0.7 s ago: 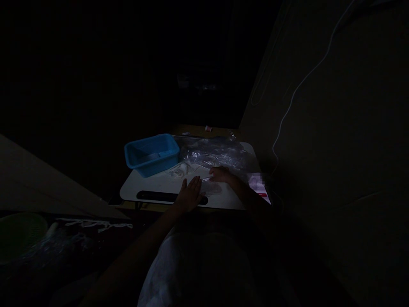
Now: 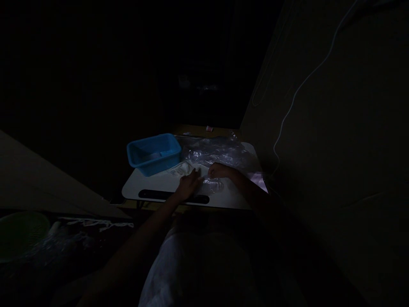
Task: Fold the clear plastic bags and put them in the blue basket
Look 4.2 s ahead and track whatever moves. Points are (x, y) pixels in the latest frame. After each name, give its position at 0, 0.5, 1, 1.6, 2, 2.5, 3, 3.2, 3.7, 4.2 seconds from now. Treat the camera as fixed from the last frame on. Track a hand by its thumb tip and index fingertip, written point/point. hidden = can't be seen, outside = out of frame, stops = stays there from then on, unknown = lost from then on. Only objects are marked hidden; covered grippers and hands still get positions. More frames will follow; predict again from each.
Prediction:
left hand: (201, 180)/(201, 172) (203, 172)/(199, 175) (199, 177)/(197, 178) (195, 181)/(197, 181) (194, 179)/(198, 178) (200, 188)/(202, 179) (202, 191)/(202, 179) stops
right hand: (212, 178)/(208, 178) (211, 170)/(208, 174) (207, 178)/(208, 178) (211, 178)/(209, 180) (209, 178)/(209, 176) (214, 177)/(209, 174) (200, 189)/(200, 178) stops

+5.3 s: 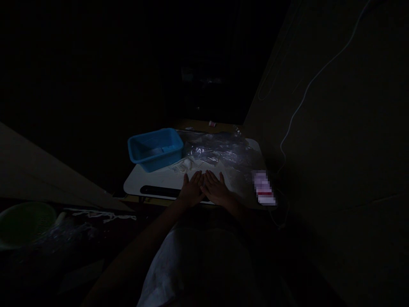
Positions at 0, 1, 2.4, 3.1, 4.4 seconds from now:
left hand: (206, 190)/(204, 176) (208, 190)/(205, 176) (207, 197)/(207, 181) (208, 199)/(206, 182) (208, 199)/(211, 183)

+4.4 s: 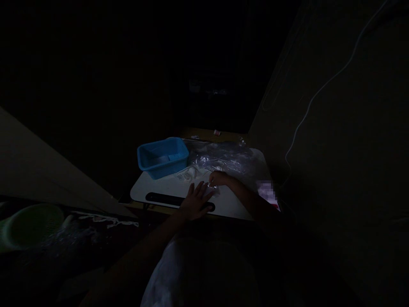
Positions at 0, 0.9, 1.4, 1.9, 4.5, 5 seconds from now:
small clear plastic bag: (210, 190) (209, 184) (213, 186) (210, 186) (157, 159) (161, 162)
left hand: (211, 208)/(215, 192) (202, 177)/(200, 180) (206, 178)/(200, 185) (204, 174)/(201, 180) (155, 154)/(152, 154) unknown
right hand: (211, 186)/(209, 184) (215, 177)/(215, 176) (217, 173)/(220, 176) (215, 174)/(215, 175) (164, 161)/(166, 157) (169, 166)/(166, 165)

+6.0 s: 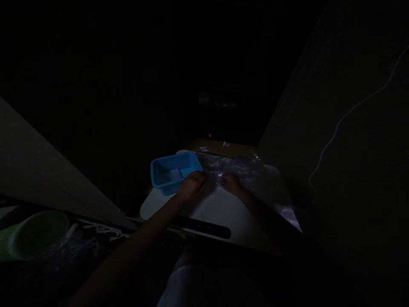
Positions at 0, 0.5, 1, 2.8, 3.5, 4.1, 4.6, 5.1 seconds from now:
clear plastic bag: (215, 180) (226, 191) (233, 199) (234, 203) (232, 208) stops
left hand: (204, 183)/(210, 177) (212, 202)/(213, 203) (218, 201)/(214, 202) unknown
right hand: (221, 182)/(220, 182) (234, 202)/(233, 206) (250, 192)/(249, 194) (230, 217)/(222, 208) (233, 227)/(230, 221) (233, 224)/(231, 211) (239, 219)/(235, 209) (232, 218)/(232, 203)

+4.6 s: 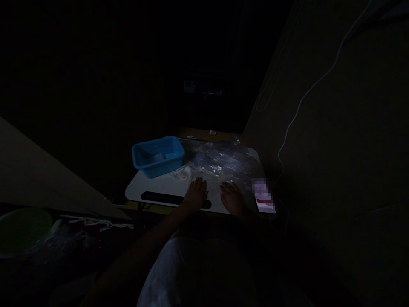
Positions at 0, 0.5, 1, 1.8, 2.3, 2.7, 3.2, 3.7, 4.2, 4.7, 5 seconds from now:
clear plastic bag: (214, 186) (213, 188) (206, 189) (202, 195) (203, 196) stops
left hand: (207, 192)/(206, 182) (209, 196)/(207, 185) (196, 190)/(195, 185) (196, 196)/(199, 188) (196, 197)/(199, 188) (196, 195)/(198, 187) (199, 194)/(202, 184) (199, 197)/(203, 187) (198, 194)/(202, 184) (202, 187)/(205, 179) (202, 188)/(205, 178)

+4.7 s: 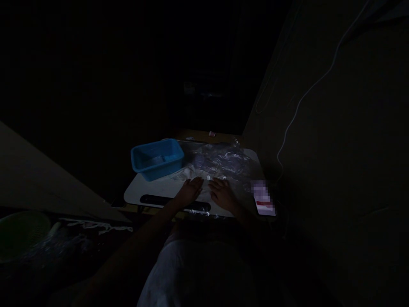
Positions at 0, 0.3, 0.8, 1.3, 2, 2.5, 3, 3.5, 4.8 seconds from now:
clear plastic bag: (204, 195) (204, 195) (202, 195) (204, 196) (201, 195) (203, 194) (206, 194) (221, 194) (215, 195)
left hand: (201, 189)/(205, 181) (201, 190)/(204, 180) (195, 191)/(197, 189) (194, 199)/(196, 195) (193, 199)/(194, 197) (194, 200)/(199, 192) (196, 194)/(202, 187) (209, 202)/(206, 187) (214, 198)/(217, 190)
right hand: (211, 193)/(206, 187) (211, 193)/(207, 188) (211, 193)/(207, 188) (214, 190)/(210, 188) (207, 188)/(198, 185) (211, 186)/(203, 180) (219, 194)/(211, 188) (242, 193)/(238, 193) (223, 206)/(213, 197)

